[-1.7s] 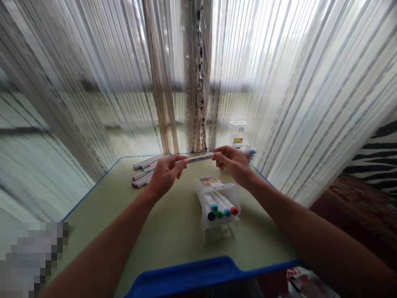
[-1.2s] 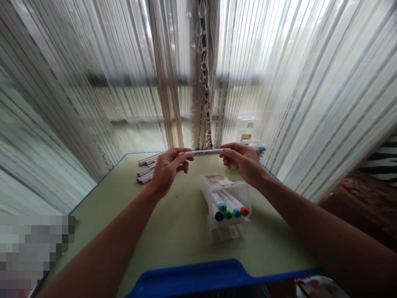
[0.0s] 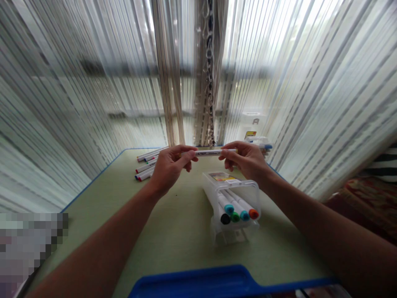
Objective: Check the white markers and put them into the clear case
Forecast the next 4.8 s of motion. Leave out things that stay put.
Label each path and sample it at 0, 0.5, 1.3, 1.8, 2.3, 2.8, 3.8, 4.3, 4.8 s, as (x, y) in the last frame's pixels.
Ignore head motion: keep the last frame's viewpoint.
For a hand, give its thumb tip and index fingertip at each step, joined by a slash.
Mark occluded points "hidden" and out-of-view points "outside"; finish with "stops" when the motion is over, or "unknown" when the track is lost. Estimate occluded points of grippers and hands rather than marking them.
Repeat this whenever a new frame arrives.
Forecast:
white marker with yellow ends: (208, 152) (209, 154) (209, 153) (208, 150) (208, 150) (208, 151) (208, 151) (207, 156) (206, 161)
left hand: (198, 154)/(198, 151) (200, 155)/(199, 152) (198, 154)/(198, 151) (193, 150)/(196, 148) (192, 150)/(196, 149) (192, 151)/(196, 148) (192, 152)/(195, 150) (190, 157)/(194, 155) (187, 160)/(189, 162)
right hand: (220, 152)/(221, 152) (219, 154)/(220, 152) (222, 151)/(221, 150) (224, 148)/(221, 148) (225, 148)/(222, 148) (225, 150)/(222, 148) (226, 150)/(223, 149) (226, 153)/(223, 153) (230, 159)/(228, 159)

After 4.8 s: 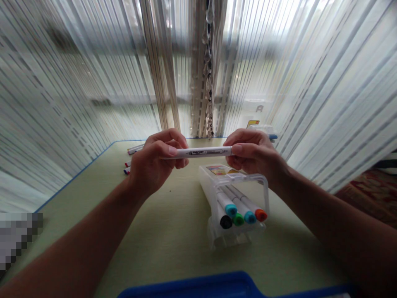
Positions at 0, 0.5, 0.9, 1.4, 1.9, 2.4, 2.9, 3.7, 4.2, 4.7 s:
left hand: (178, 151)/(181, 153) (181, 143)/(176, 155) (180, 146)/(175, 156) (175, 150)/(177, 157) (173, 153)/(178, 157) (175, 151)/(177, 156) (174, 150)/(178, 156) (176, 149)/(178, 157) (176, 152)/(178, 157) (175, 154)/(180, 156)

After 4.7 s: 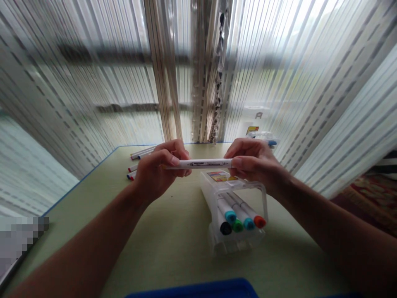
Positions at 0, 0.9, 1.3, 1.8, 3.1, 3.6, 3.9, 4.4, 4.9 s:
white marker with yellow ends: (203, 164) (204, 162) (206, 158) (208, 153) stops
left hand: (177, 161)/(183, 163) (179, 162)/(185, 163) (186, 157)/(189, 157) (197, 158)/(194, 154) (198, 155)/(195, 153) (200, 158)/(196, 154) (200, 158)/(196, 154) (188, 148)/(194, 149) (192, 148)/(193, 151)
right hand: (230, 163)/(229, 162) (228, 163)/(228, 161) (225, 158)/(225, 158) (219, 156)/(222, 152) (220, 152)/(219, 150) (220, 154)/(220, 151) (220, 153)/(220, 151) (227, 145)/(221, 148) (224, 148)/(221, 147)

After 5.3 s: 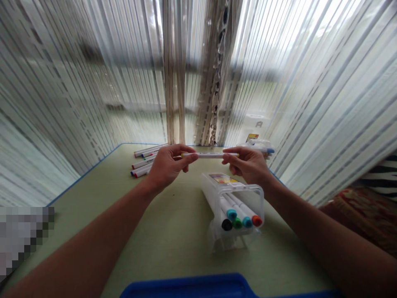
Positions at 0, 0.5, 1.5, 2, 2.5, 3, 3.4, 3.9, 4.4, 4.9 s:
left hand: (201, 157)/(196, 155) (193, 148)/(196, 149) (202, 158)/(197, 159) (199, 155)/(197, 155) (190, 150)/(196, 150) (191, 149)/(195, 150) (202, 158)/(199, 157) (199, 153)/(196, 153) (190, 149)/(195, 150) (195, 153)/(196, 152)
right hand: (223, 155)/(222, 153) (231, 147)/(224, 148) (223, 157)/(224, 157) (225, 154)/(225, 155) (232, 151)/(226, 149) (229, 153)/(225, 151) (222, 157)/(222, 157) (228, 152)/(224, 152) (234, 152)/(226, 149) (230, 152)/(224, 151)

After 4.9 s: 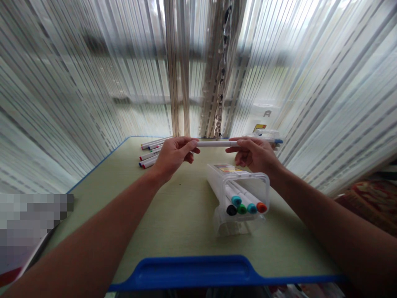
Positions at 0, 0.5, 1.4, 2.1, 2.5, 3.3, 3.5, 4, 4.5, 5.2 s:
left hand: (200, 143)/(201, 143) (207, 148)/(202, 148) (193, 139)/(200, 141) (195, 140)/(201, 142) (200, 143)/(200, 146) (205, 145)/(201, 148) (202, 143)/(200, 148) (196, 139)/(202, 141) (205, 148)/(202, 148) (204, 146)/(201, 146)
right hand: (235, 142)/(230, 142) (228, 147)/(228, 147) (238, 142)/(233, 140) (239, 143)/(231, 141) (235, 145)/(230, 143) (227, 148)/(229, 150) (230, 144)/(229, 144) (237, 142)/(232, 140) (227, 147)/(230, 148) (231, 143)/(232, 146)

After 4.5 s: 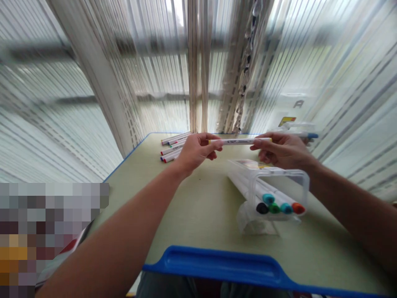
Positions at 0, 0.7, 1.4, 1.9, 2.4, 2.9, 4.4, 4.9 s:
left hand: (227, 143)/(223, 143) (226, 140)/(222, 141) (214, 134)/(222, 136) (215, 133)/(221, 134) (230, 144)/(224, 143) (217, 135)/(223, 139) (219, 132)/(222, 134) (218, 134)/(219, 139)
right hand: (252, 141)/(255, 142) (257, 137)/(257, 141) (263, 133)/(256, 135) (263, 133)/(256, 135) (255, 141)/(257, 142) (259, 135)/(253, 137) (264, 130)/(255, 132) (265, 134)/(257, 135)

